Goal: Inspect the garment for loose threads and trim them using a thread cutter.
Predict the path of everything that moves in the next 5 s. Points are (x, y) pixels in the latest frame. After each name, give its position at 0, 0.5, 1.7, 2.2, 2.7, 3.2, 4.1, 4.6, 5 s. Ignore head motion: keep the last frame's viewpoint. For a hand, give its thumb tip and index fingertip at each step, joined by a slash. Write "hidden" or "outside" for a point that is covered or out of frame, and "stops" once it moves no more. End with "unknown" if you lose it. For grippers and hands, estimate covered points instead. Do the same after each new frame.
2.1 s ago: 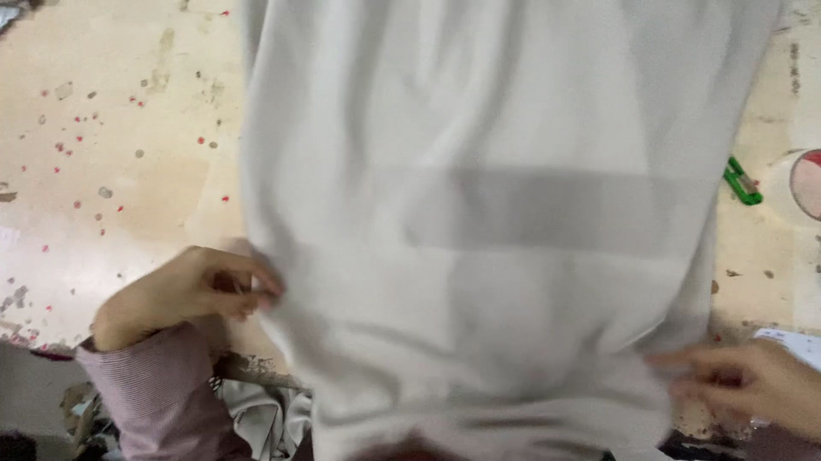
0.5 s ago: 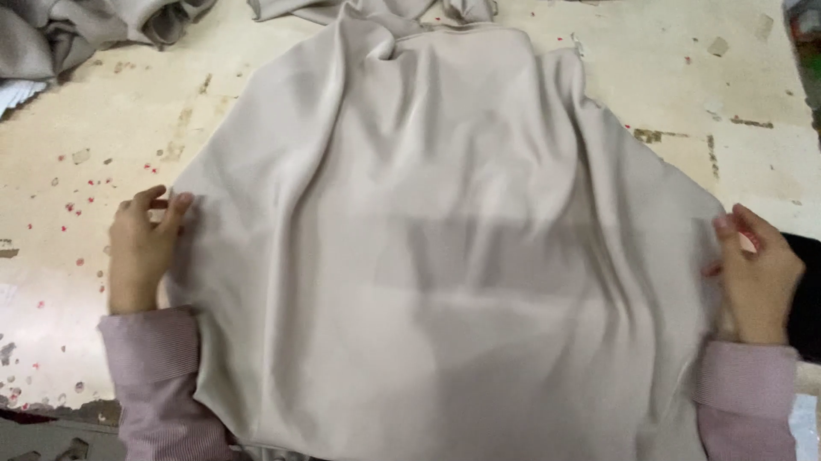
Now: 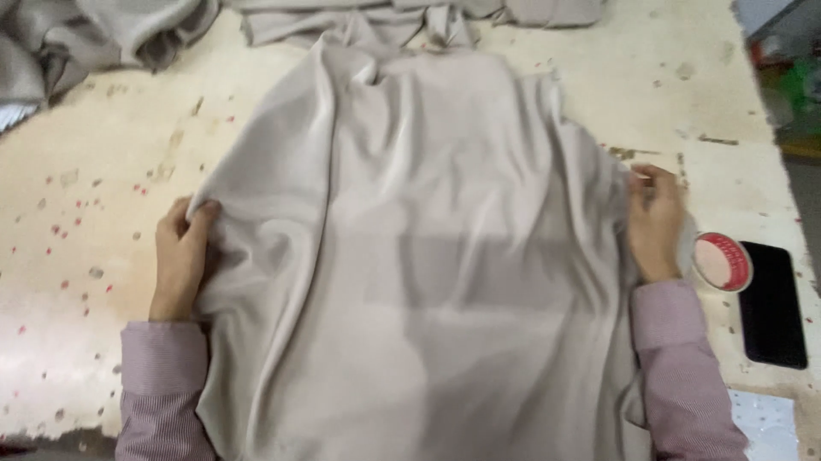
light grey garment with elastic waistband: (417, 269) (396, 259) (439, 264) (435, 288) (442, 263) (448, 222) (432, 223) (440, 224) (447, 242)
left hand: (211, 207)/(216, 215) (244, 209)/(226, 229) (322, 165)/(316, 135) (256, 262)/(245, 264) (228, 164)/(235, 176) (429, 279)/(402, 222) (437, 318)/(404, 255) (385, 274)/(375, 228) (352, 199)/(348, 173)
right hand: (634, 175)/(635, 168) (516, 326)/(510, 338) (547, 185)/(554, 155) (657, 276)/(675, 277) (681, 202)/(684, 202) (453, 283)/(459, 234) (426, 313)/(419, 269) (503, 276)/(512, 234) (544, 223)/(551, 196)

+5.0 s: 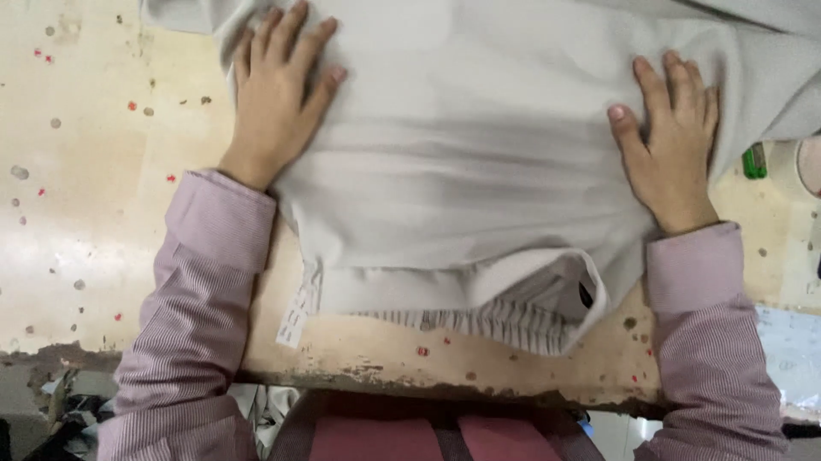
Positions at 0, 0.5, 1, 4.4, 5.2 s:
light grey garment with elastic waistband: (475, 141) (484, 174) (481, 176) (524, 166) (488, 125)
green thread cutter with black blades: (754, 159) (754, 159) (754, 159) (567, 342) (597, 283)
left hand: (337, 74)/(329, 29) (324, 342)/(338, 334) (288, 316)/(317, 302) (443, 251)/(382, 163) (476, 274)/(469, 259)
right hand: (620, 113)/(636, 69) (579, 334)/(572, 328) (630, 359)/(605, 299) (544, 341)/(504, 331) (535, 265)/(538, 263)

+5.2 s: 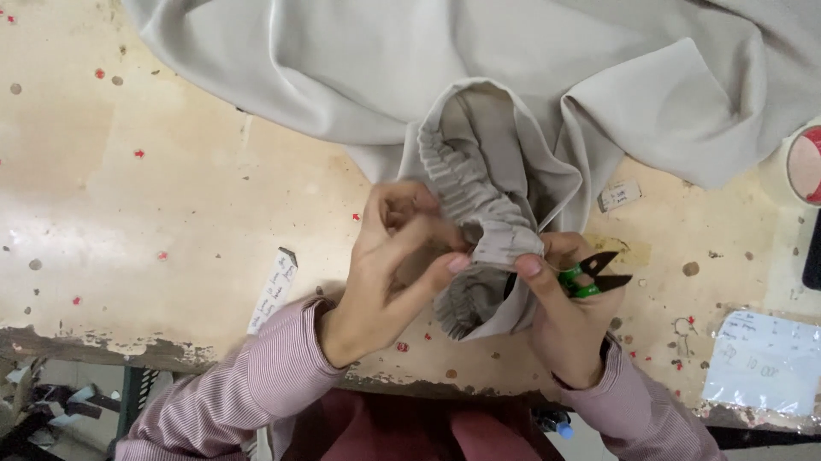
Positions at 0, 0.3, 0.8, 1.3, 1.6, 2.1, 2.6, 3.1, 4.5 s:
light grey garment with elastic waistband: (481, 102) (487, 92) (487, 104) (484, 102) (491, 100) (497, 105) (500, 101) (499, 100) (493, 106)
green thread cutter with black blades: (588, 278) (550, 261) (572, 301) (517, 311) (545, 307) (565, 303) (575, 263) (540, 264) (526, 290)
left hand: (462, 259)/(455, 244) (474, 269)/(475, 261) (486, 281)/(489, 256) (488, 280)/(489, 262) (493, 291)/(499, 279) (494, 286)/(494, 274) (472, 261)/(479, 245) (472, 255)/(484, 240) (484, 268)/(489, 257)
right hand: (525, 255)/(528, 254) (508, 261)/(499, 266) (499, 273)/(512, 258) (518, 272)/(508, 265) (518, 281)/(511, 283) (509, 276)/(514, 268) (554, 280)/(577, 227) (518, 263)/(527, 243) (524, 284)/(509, 274)

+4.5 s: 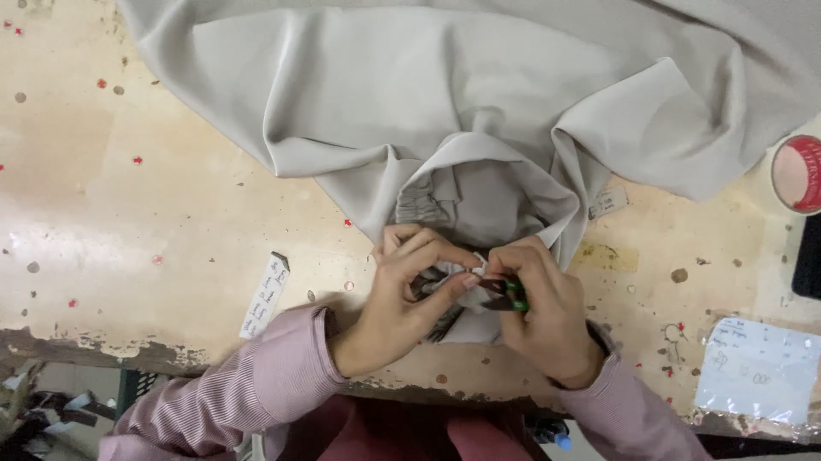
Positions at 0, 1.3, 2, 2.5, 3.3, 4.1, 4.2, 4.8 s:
green thread cutter with black blades: (508, 293) (525, 270) (518, 270) (516, 270) (554, 286) (564, 270) (559, 261) (515, 276)
right hand: (506, 287)/(491, 278) (502, 261)/(516, 250) (499, 265)/(516, 256) (492, 267)/(517, 256) (493, 268)/(505, 244) (539, 262)/(541, 246) (533, 274)/(547, 237) (493, 278)/(512, 257)

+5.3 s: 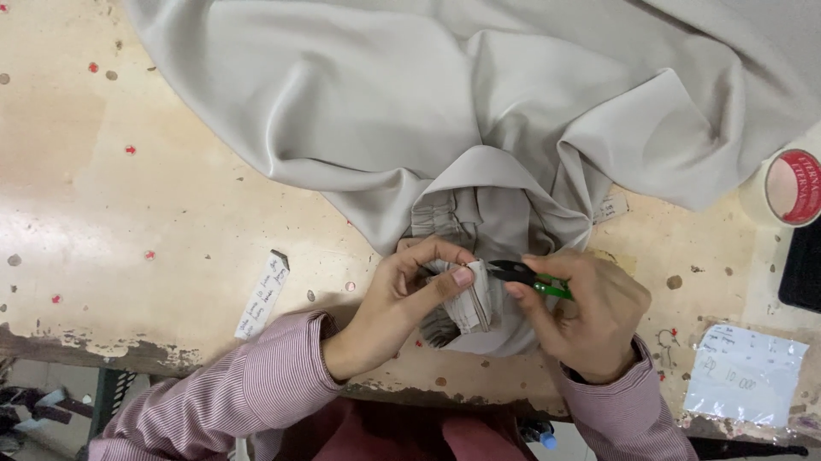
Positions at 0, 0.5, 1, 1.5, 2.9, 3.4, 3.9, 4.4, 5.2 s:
green thread cutter with black blades: (532, 278) (530, 280) (566, 290) (543, 287) (532, 286) (530, 288) (529, 289) (531, 291) (536, 299)
left hand: (468, 272)/(476, 267) (470, 273)/(478, 270) (483, 288)/(483, 277) (486, 285)/(488, 272) (469, 276)/(478, 271) (474, 280)/(482, 278) (471, 279)/(481, 277) (471, 278)/(479, 276) (491, 316)/(500, 298)
right hand: (510, 280)/(533, 260) (506, 281)/(528, 266) (504, 277)/(513, 274) (512, 270)/(505, 276) (511, 291)/(529, 266) (511, 288)/(528, 267) (508, 291)/(526, 269) (509, 292)/(528, 269) (542, 273)/(538, 283)

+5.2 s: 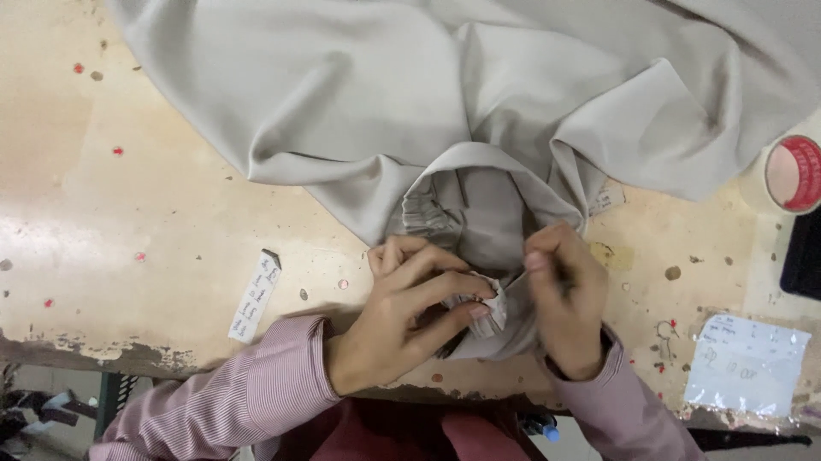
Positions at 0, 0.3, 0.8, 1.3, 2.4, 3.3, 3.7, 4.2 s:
green thread cutter with black blades: (523, 292) (525, 295) (492, 311) (558, 290) (523, 292) (523, 285) (515, 324) (540, 268)
left hand: (477, 312)/(485, 292) (466, 299)/(476, 279) (463, 285)/(463, 268) (474, 307)/(469, 297) (454, 286)/(469, 277) (459, 289)/(470, 282) (451, 289)/(478, 263) (423, 276)/(448, 235)
right hand: (530, 266)/(525, 276) (491, 277)/(470, 259) (486, 291)/(470, 278) (520, 264)/(512, 264) (502, 297)/(518, 273) (499, 284)/(516, 266) (454, 324)/(507, 276) (522, 281)/(509, 274)

